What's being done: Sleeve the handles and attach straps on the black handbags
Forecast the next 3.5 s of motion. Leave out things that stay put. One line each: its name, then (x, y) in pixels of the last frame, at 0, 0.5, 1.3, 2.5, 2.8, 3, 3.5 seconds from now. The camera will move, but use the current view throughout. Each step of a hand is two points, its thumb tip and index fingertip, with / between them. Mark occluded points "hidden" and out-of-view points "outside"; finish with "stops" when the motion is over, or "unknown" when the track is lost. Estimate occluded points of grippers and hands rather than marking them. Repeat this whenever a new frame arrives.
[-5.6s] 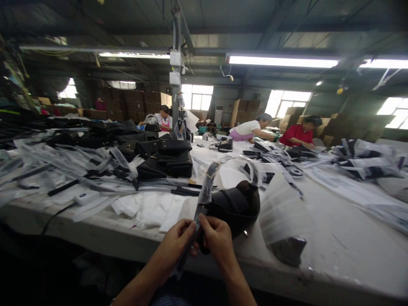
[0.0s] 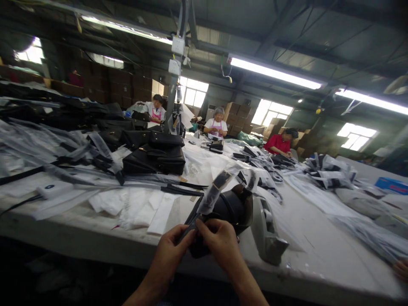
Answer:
black handbag with sleeved handle: (224, 217) (226, 215) (226, 214) (222, 221) (229, 201) (221, 191) (217, 223)
translucent strap sleeve: (188, 231) (196, 233) (198, 233) (196, 246) (268, 244) (264, 196) hidden
left hand: (197, 230)/(196, 235) (194, 227)/(190, 243) (198, 233)/(195, 253) (198, 259)/(203, 265) (186, 240)/(190, 241) (165, 211)/(164, 198) (193, 241)/(190, 229)
right hand: (197, 220)/(200, 240) (202, 234)/(200, 244) (193, 238)/(188, 236) (243, 136)/(234, 144) (241, 114)/(245, 123) (239, 121)/(244, 122) (238, 159)/(228, 148)

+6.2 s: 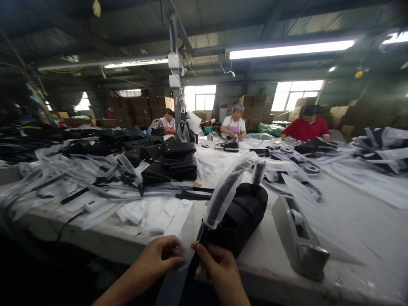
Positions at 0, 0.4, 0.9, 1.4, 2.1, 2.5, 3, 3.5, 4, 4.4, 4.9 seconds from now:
black handbag with sleeved handle: (237, 221) (238, 223) (234, 219) (233, 219) (234, 218) (233, 216) (232, 215) (234, 215) (233, 218) (230, 228) (231, 228)
translucent strap sleeve: (178, 263) (171, 277) (155, 302) (155, 304) (194, 249) (188, 258) (194, 244) (196, 242) (185, 267) (198, 237) (200, 237)
left hand: (184, 262)/(183, 257) (186, 255)/(184, 259) (172, 285)/(168, 281) (170, 285)/(170, 280) (204, 224)/(206, 226) (197, 229)/(200, 233) (196, 239)/(199, 234) (194, 258)/(205, 245) (187, 239)/(191, 242) (203, 238)/(202, 237) (207, 240)/(201, 236)
right hand: (197, 244)/(190, 254) (199, 244)/(195, 262) (205, 239)/(198, 236) (200, 236)/(194, 234) (205, 237)/(202, 247) (200, 230)/(200, 241) (200, 221)/(201, 244) (200, 228)/(202, 251) (202, 227)/(202, 251) (264, 234)/(263, 242) unknown

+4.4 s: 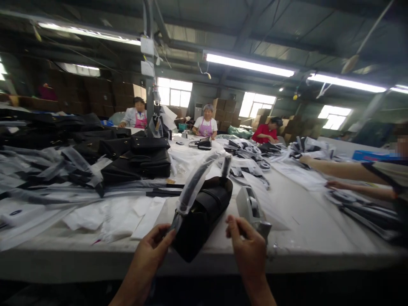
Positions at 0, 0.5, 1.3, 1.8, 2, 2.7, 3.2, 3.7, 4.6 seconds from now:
black handbag with sleeved handle: (203, 217) (202, 218) (204, 220) (215, 208) (215, 208) (214, 212) stops
translucent strap sleeve: (172, 229) (174, 230) (173, 229) (170, 233) (169, 235) (174, 241) (180, 243) (176, 240) (179, 245)
piece of clear tape: hidden hidden (257, 236) (174, 227) (176, 225) hidden hidden hidden hidden
left hand: (178, 230)/(176, 230) (181, 230)/(175, 229) (179, 231)/(175, 230) (177, 235)/(176, 233) (176, 236)/(175, 234) (173, 232)/(174, 250) (176, 241)/(176, 262) (175, 237)/(172, 258) (175, 243)/(178, 267)

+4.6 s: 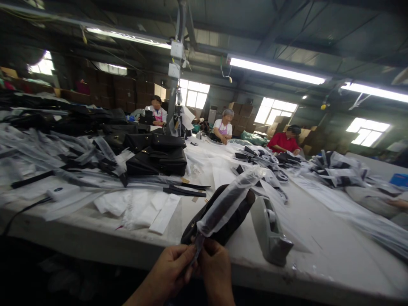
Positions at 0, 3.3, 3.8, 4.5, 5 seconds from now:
black handbag with sleeved handle: (222, 217) (257, 178) stops
black handbag with gold zipper: hidden (166, 159) (180, 140) (231, 197) (237, 199)
white foam sheet: (288, 219) (288, 219) (288, 219) (288, 219) (320, 220)
left hand: (196, 243)/(196, 268) (165, 167)/(170, 160) (186, 129)/(183, 127) (247, 174)/(245, 174) (247, 192)/(248, 192)
right hand: (193, 241)/(192, 246) (192, 188)/(189, 187) (222, 205)/(222, 187) (231, 210)/(227, 215) (291, 216)/(295, 214)

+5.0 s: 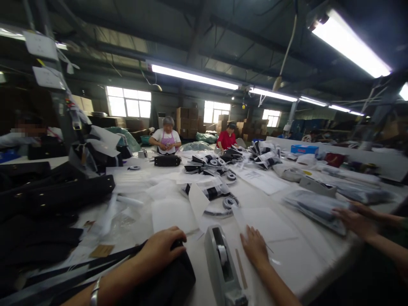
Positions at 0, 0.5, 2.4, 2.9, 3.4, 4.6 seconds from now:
black handbag with gold zipper: (166, 279) (168, 269) hidden hidden (176, 242) outside
white foam sheet: (265, 224) (207, 208) (178, 180) (201, 162) stops
white foam sheet: (173, 214) (173, 214) (160, 199) (163, 186) (160, 185) (106, 237)
right hand: (242, 233)/(245, 227) (200, 217)/(203, 205) (153, 213)/(157, 197) (149, 198)/(150, 189) (156, 204)/(153, 195) outside/(127, 262)

